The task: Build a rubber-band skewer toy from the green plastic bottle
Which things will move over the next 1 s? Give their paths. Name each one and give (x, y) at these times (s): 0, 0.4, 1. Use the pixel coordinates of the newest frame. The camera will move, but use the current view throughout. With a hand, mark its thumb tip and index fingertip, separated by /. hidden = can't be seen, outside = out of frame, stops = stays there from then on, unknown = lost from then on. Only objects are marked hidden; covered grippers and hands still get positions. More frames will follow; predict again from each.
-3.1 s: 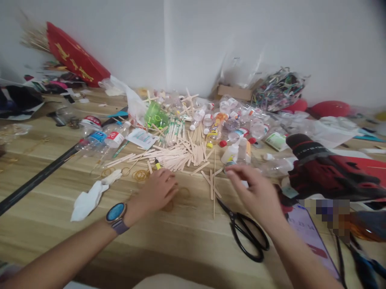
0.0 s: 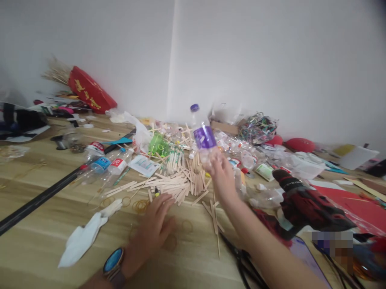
clear plastic bottle with purple label and cap: hidden (169, 210) (178, 224)
left hand: (171, 215)/(174, 200) (171, 212)/(179, 204) (180, 243)/(181, 220)

